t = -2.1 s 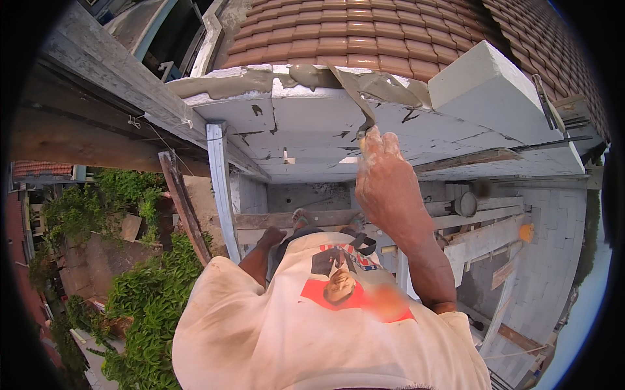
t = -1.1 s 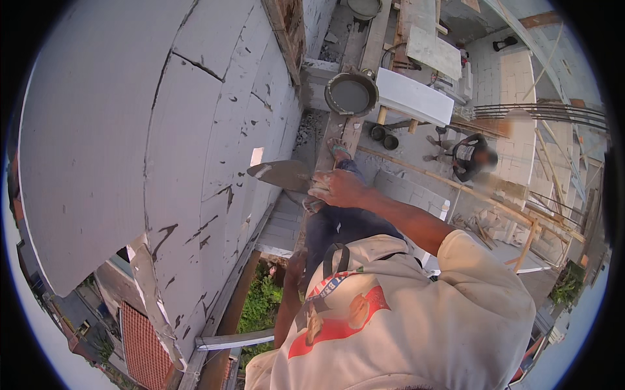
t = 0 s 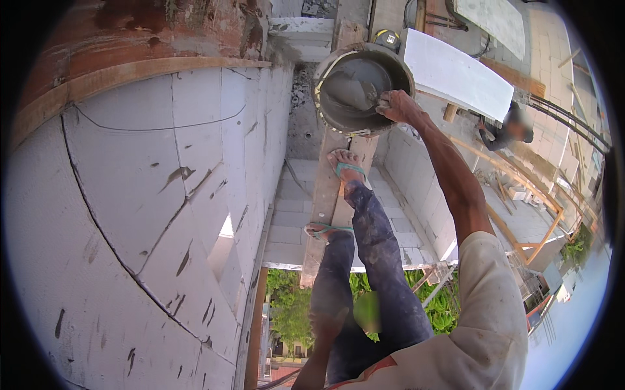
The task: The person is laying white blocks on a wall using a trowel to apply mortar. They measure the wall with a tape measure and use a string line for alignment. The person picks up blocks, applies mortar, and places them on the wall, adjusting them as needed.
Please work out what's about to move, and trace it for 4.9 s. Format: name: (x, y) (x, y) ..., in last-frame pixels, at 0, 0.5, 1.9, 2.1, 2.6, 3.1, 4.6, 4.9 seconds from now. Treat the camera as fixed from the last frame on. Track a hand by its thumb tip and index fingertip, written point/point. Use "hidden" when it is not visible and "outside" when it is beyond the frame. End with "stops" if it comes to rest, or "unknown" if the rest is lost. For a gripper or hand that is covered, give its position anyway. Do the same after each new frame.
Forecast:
metal trowel with wooden handle: (357, 94) (388, 160) hidden hidden outside hidden (381, 120) (381, 120)
left hand: (349, 309)/(310, 312) (328, 312)/(307, 303) (321, 302)/(323, 299) (316, 314)/(317, 309) (318, 307)/(320, 303) (310, 311)/(312, 310) (334, 299)/(322, 297) (377, 210)/(371, 200)
right hand: (379, 108)/(382, 103) (414, 202)/(424, 181) unknown

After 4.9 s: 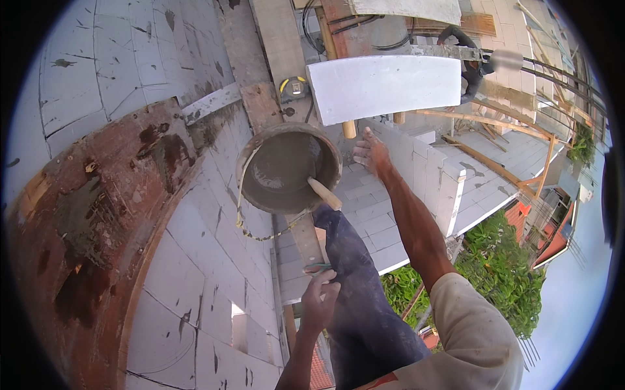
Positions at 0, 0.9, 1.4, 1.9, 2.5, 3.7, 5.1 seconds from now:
white concrete block: (385, 87) (386, 90) (410, 103) (405, 102) (454, 254) hidden hidden
left hand: (337, 286)/(331, 275) (363, 108)/(341, 133) (393, 173)/(391, 179) (334, 276)/(330, 263) (354, 330)/(340, 309) outside unknown
right hand: (368, 128)/(362, 136) (394, 108)/(385, 109) (404, 138)/(423, 140) (393, 136)/(423, 132) (459, 299)/(481, 271) outside outside

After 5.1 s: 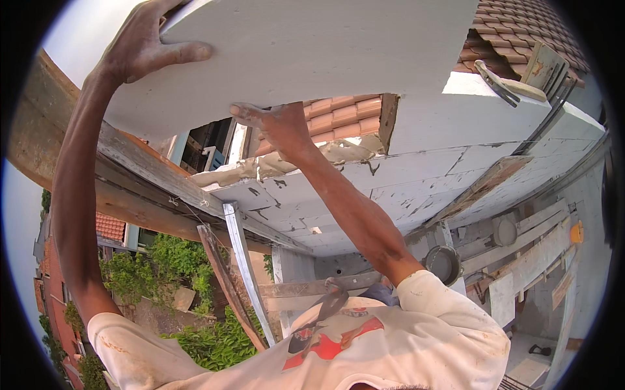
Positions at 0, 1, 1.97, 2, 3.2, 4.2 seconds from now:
white concrete block: (303, 54) (243, 76) (262, 103) (279, 102) (282, 135) (293, 140)
left hand: (205, 61)/(197, 5) (209, 53)/(226, 16) (215, 87)/(220, 46) (218, 91)/(225, 48) (238, 141)/(228, 97) (235, 149)/(223, 105)
right hand: (234, 110)/(245, 97) (229, 114)/(235, 101) (222, 144)/(226, 145) (223, 145)/(227, 147) (331, 127)/(295, 73) (328, 125)/(293, 84)

